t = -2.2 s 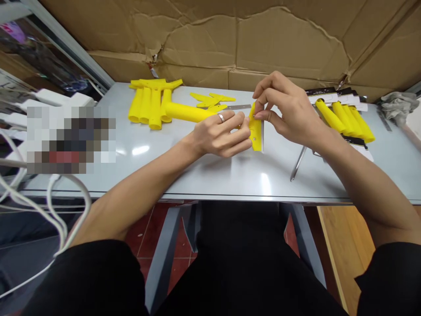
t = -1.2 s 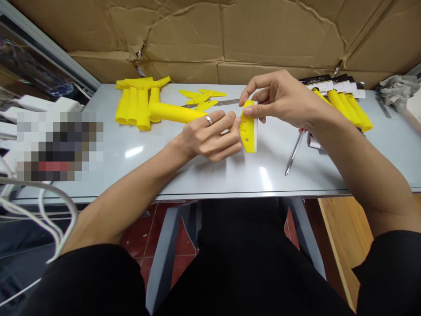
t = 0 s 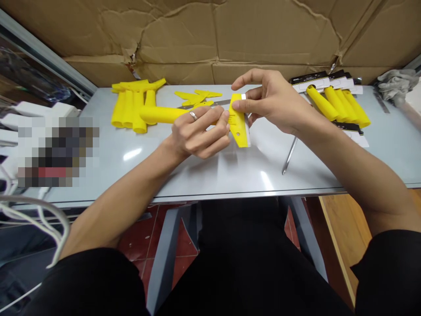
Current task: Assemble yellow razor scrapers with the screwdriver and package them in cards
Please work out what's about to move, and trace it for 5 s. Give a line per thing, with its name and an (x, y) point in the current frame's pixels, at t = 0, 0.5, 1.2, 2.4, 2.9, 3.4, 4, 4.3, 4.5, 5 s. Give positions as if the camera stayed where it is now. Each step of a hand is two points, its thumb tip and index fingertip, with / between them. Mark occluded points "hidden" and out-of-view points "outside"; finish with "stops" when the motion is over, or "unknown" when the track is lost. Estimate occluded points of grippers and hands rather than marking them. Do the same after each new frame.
yellow razor scraper: (197, 118) (186, 107) (187, 109) (162, 88) (163, 87) (193, 114) (194, 113) (193, 111) (192, 110) (187, 106)
small metal screw: hidden hidden hidden hidden (177, 146) (234, 117) (238, 122) (234, 119) hidden hidden
left hand: (228, 128)/(220, 135) (216, 118)/(209, 121) (215, 114)/(206, 126) (183, 92)/(180, 98) (192, 95)/(187, 100) (226, 116)/(219, 123) (224, 118)/(222, 124) (223, 114)/(220, 120) (219, 109)/(218, 116) (213, 99)/(216, 98)
right hand: (223, 110)/(231, 91) (221, 102)/(236, 105) (220, 107)/(236, 109) (204, 151)/(208, 153) (180, 163)/(192, 163) (236, 108)/(235, 113) (241, 122)/(238, 122) (239, 132)/(233, 122) (240, 130)/(232, 117) (257, 101)/(251, 106)

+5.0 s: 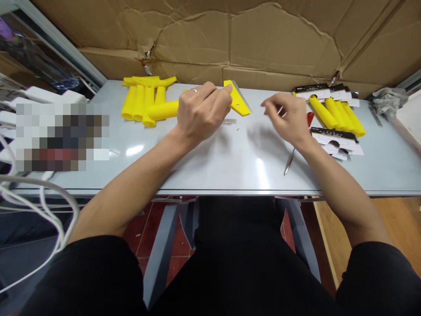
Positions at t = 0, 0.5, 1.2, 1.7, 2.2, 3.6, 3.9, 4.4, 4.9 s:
yellow razor scraper: (199, 105) (213, 123) (233, 148) (229, 151) (229, 151) (216, 122) (207, 116) (216, 121) (221, 127)
red-handled screwdriver: (298, 143) (298, 143) (298, 143) (298, 143) (298, 143) (298, 143) (298, 143) (296, 134) (329, 77)
small metal screw: (237, 129) (245, 130) (252, 118) (250, 119) hidden hidden hidden hidden hidden
right hand: (264, 105)/(257, 109) (249, 128)/(248, 128) (249, 121)/(249, 119) (244, 121)/(249, 118) (247, 122)/(248, 110) (255, 124)/(245, 120) (284, 106)/(275, 92) (291, 122)/(294, 108) (338, 62)/(411, 11)

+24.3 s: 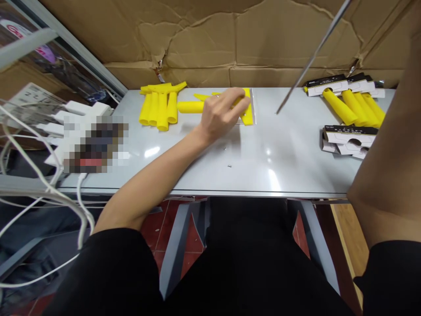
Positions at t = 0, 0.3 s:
yellow razor scraper: (218, 106) (203, 75)
left hand: (239, 103)/(246, 105) (221, 50)/(228, 65)

